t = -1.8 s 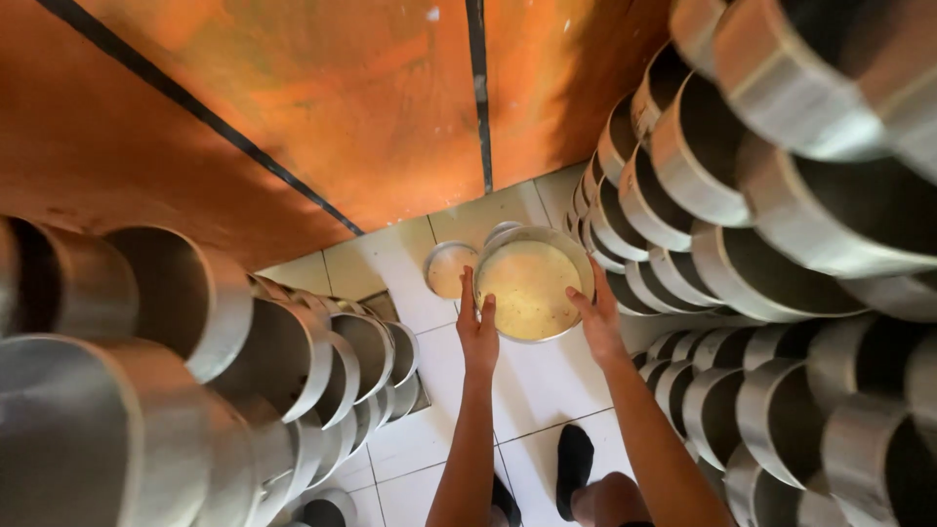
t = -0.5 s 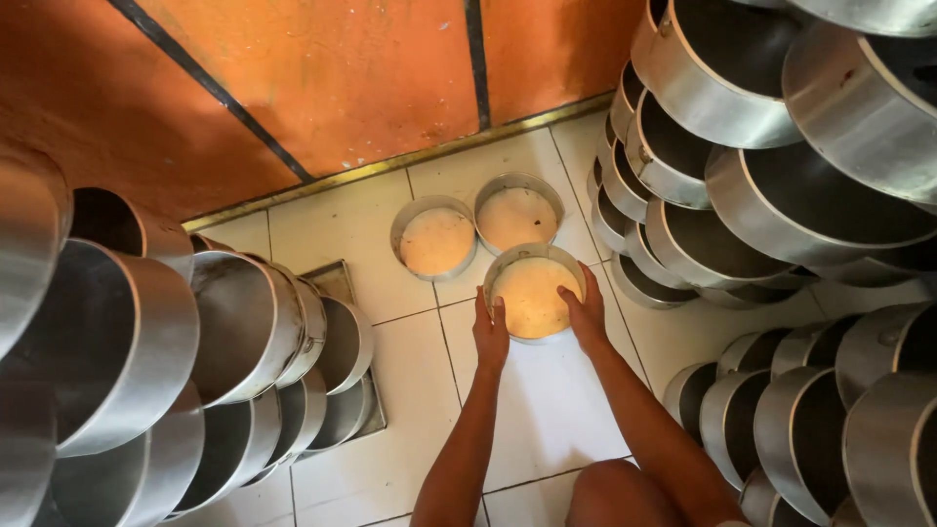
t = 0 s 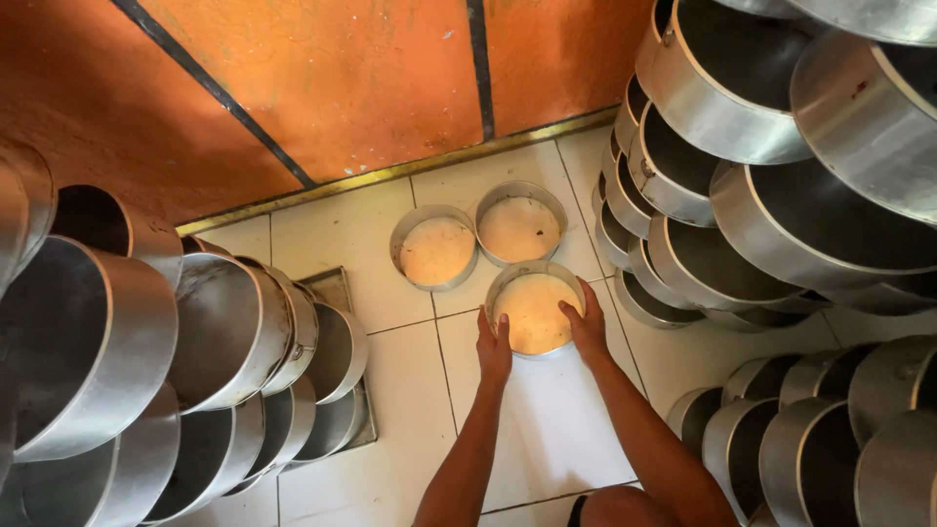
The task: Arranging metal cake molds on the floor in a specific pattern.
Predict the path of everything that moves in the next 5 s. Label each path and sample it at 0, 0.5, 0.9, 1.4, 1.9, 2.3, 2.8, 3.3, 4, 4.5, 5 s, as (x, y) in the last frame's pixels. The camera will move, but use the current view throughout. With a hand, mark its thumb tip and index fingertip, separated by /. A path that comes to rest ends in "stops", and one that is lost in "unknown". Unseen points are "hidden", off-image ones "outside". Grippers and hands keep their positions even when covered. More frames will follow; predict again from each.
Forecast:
left hand: (504, 315)/(483, 304) (507, 323)/(485, 307) (504, 333)/(485, 317) (504, 334)/(487, 319) (500, 334)/(490, 318) (501, 342)/(478, 333) (521, 372)/(476, 359) (571, 508)/(497, 443) unknown
right hand: (561, 303)/(576, 277) (566, 311)/(581, 285) (565, 320)/(579, 294) (566, 320)/(578, 297) (572, 322)/(582, 298) (595, 330)/(618, 304) (600, 356)/(624, 315) (653, 426)/(665, 375) (882, 477)/(834, 384) unknown

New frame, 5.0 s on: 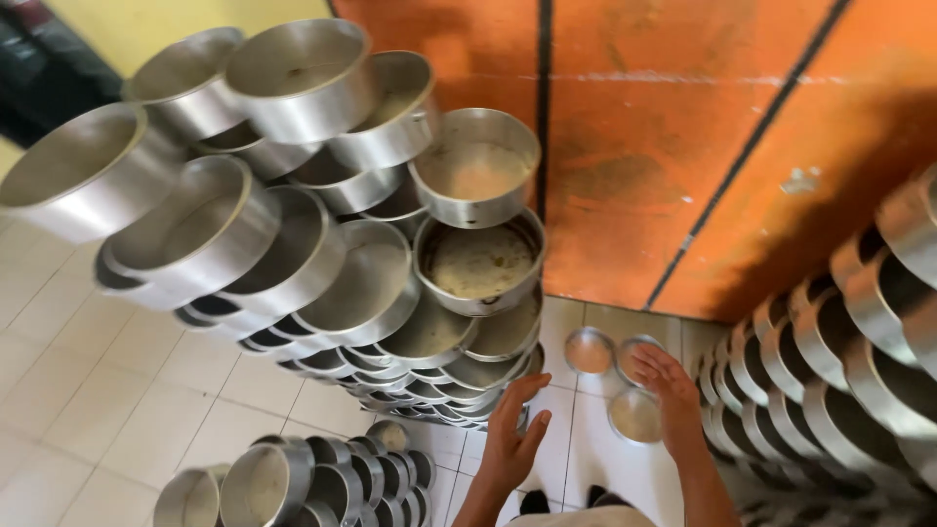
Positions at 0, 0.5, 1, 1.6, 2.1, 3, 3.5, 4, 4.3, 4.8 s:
round aluminum cake mold with specks: (300, 79) (300, 79) (300, 79) (300, 79) (300, 79) (300, 79) (320, 89) (315, 90) (323, 96) (350, 102)
left hand: (548, 414)/(546, 380) (516, 406)/(508, 385) (473, 422)/(466, 405) (385, 376)/(368, 355) (331, 236)/(295, 207) (273, 110)/(222, 112) (288, 106)/(231, 109) (282, 113)/(219, 111) (281, 123)/(213, 116) (308, 141)/(239, 122)
right hand: (651, 374)/(645, 349) (632, 318)/(614, 303) (607, 309)/(585, 294) (584, 228)/(563, 222) (492, 159)/(475, 122) (384, 27)/(400, 15) (351, 41)/(360, 64) (360, 42)/(367, 36) (371, 37)/(368, 34) (406, 51)/(394, 37)

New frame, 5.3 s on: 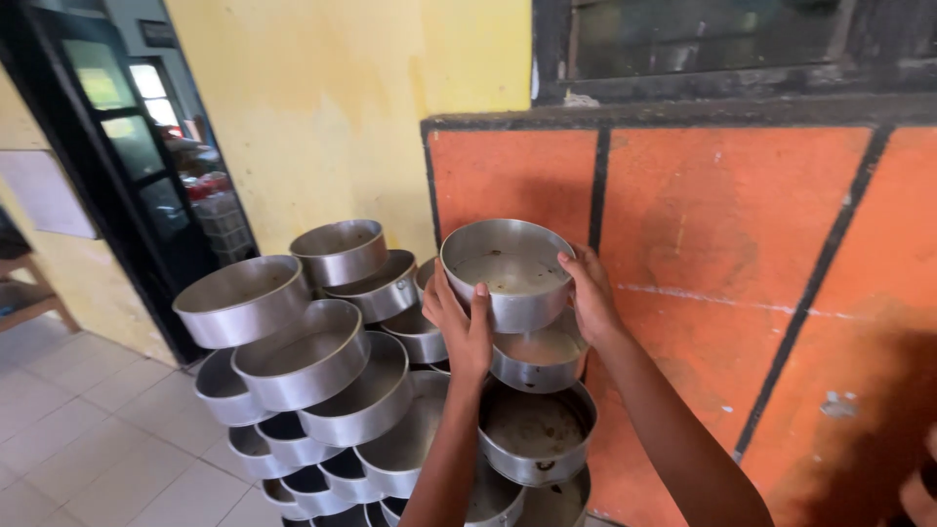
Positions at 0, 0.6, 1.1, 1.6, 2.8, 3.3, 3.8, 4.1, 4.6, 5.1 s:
round aluminum cake mold with specks: (507, 274) (634, 320) (754, 364) (877, 413) (814, 471) (772, 468) (756, 492) outside outside outside
left hand: (482, 289)/(438, 262) (615, 334)/(569, 289) (718, 382)/(671, 326) (820, 422)/(762, 365) (747, 465)/(724, 431) (714, 462)/(696, 437) (693, 478)/(684, 466) (703, 510)/(690, 504) outside outside
right hand: (566, 255)/(561, 246) (722, 326)/(712, 304) (847, 387)/(844, 360) outside (870, 502)/(870, 476) (830, 501)/(830, 478) outside/(817, 508) outside outside outside

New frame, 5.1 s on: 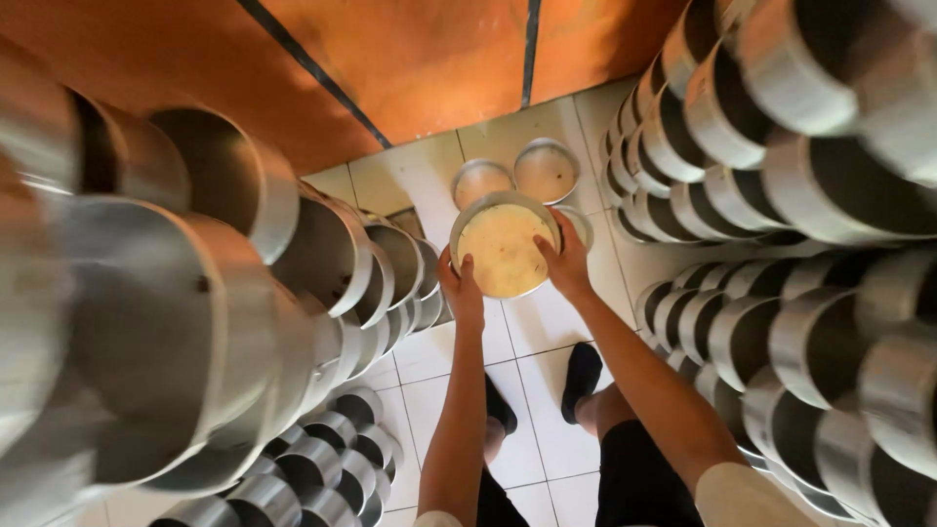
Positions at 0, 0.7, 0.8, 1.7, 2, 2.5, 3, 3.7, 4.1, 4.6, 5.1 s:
round aluminum cake mold: (574, 231) (574, 231) (574, 231) (574, 231) (574, 231) (559, 270) (559, 268) (560, 263) (565, 257) stops
round aluminum cake mold with specks: (505, 246) (492, 261) (489, 264) (484, 270) (483, 267) (484, 287) (477, 290) (480, 282) (483, 283) stops
left hand: (467, 257)/(453, 244) (460, 265)/(445, 259) (458, 265)/(443, 260) (466, 272)/(446, 267) (463, 270)/(443, 267) (474, 268)/(456, 251) (471, 245)/(471, 233) (474, 232)/(476, 229) stops
right hand: (536, 237)/(550, 209) (520, 239)/(521, 218) (519, 242)/(516, 219) (516, 255)/(510, 229) (513, 251)/(508, 229) (550, 243)/(549, 212) (556, 228)/(547, 217) (556, 226)/(542, 215) stops

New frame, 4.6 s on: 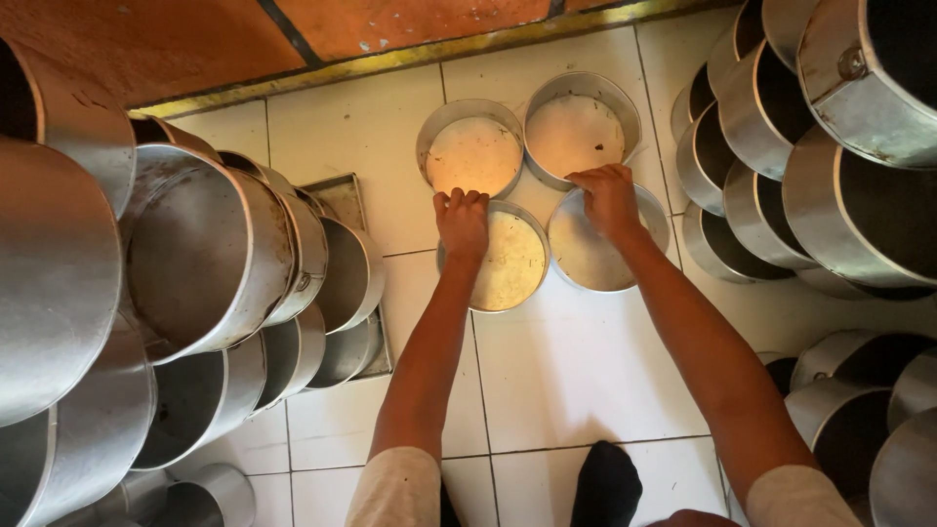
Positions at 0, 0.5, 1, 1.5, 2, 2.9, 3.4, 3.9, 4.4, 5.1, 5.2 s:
round aluminum cake mold: (608, 239) (608, 242) (606, 241) (606, 239) (603, 241) (596, 262) stops
round aluminum cake mold with specks: (495, 256) (495, 256) (491, 254) (490, 251) (489, 251) (493, 284) stops
left hand: (477, 204)/(483, 199) (481, 201)/(486, 198) (480, 202)/(485, 196) (480, 198)/(484, 193) (480, 202)/(484, 198) (515, 214)/(505, 184) (537, 226)/(530, 195) (533, 255)/(523, 219) (559, 299)/(537, 247) unknown
right hand: (587, 190)/(568, 177) (591, 191)/(572, 176) (591, 192)/(570, 178) (592, 191)/(570, 175) (589, 192)/(568, 178) (584, 198)/(580, 167) (559, 219)/(558, 191) (584, 246)/(570, 219) (726, 249)/(705, 196) unknown

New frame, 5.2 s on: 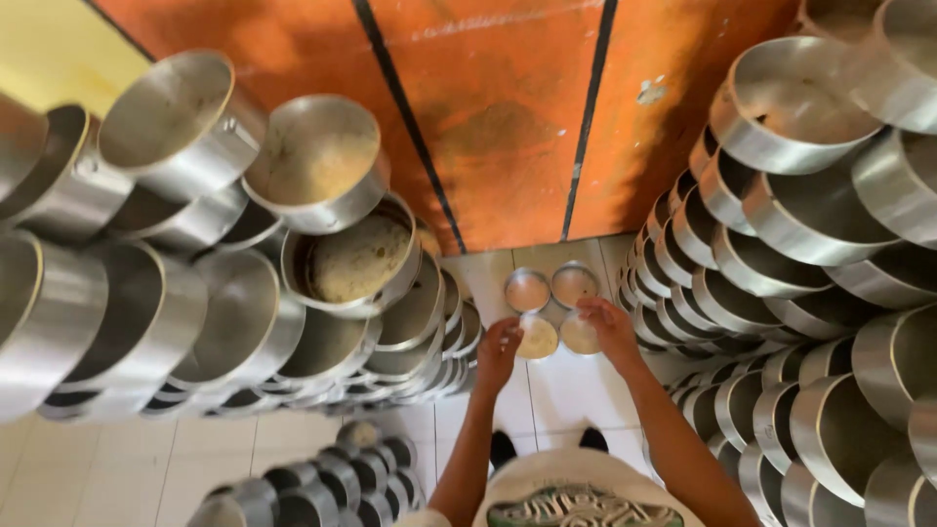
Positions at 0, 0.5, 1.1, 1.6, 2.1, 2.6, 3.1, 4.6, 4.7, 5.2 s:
round aluminum cake mold with ring: (180, 124) (180, 124) (180, 124) (180, 124) (180, 124) (180, 124) (180, 124) (202, 134) (198, 132) (203, 121)
left hand: (520, 332)/(516, 322) (497, 355)/(499, 339) (404, 409)/(389, 364) (358, 425)/(344, 396) (265, 391)/(234, 366) (197, 301)/(137, 266) (156, 193)/(69, 186) (161, 175)/(97, 181) (152, 178)/(86, 182) (149, 178)/(69, 175)
right hand: (590, 314)/(582, 304) (567, 302)/(557, 296) (493, 281)/(481, 275) (458, 284)/(439, 271) (427, 240)/(409, 230) (348, 125)/(329, 108) (240, 49)/(254, 9) (209, 62)/(214, 75) (209, 62)/(216, 70) (226, 56)/(232, 61)

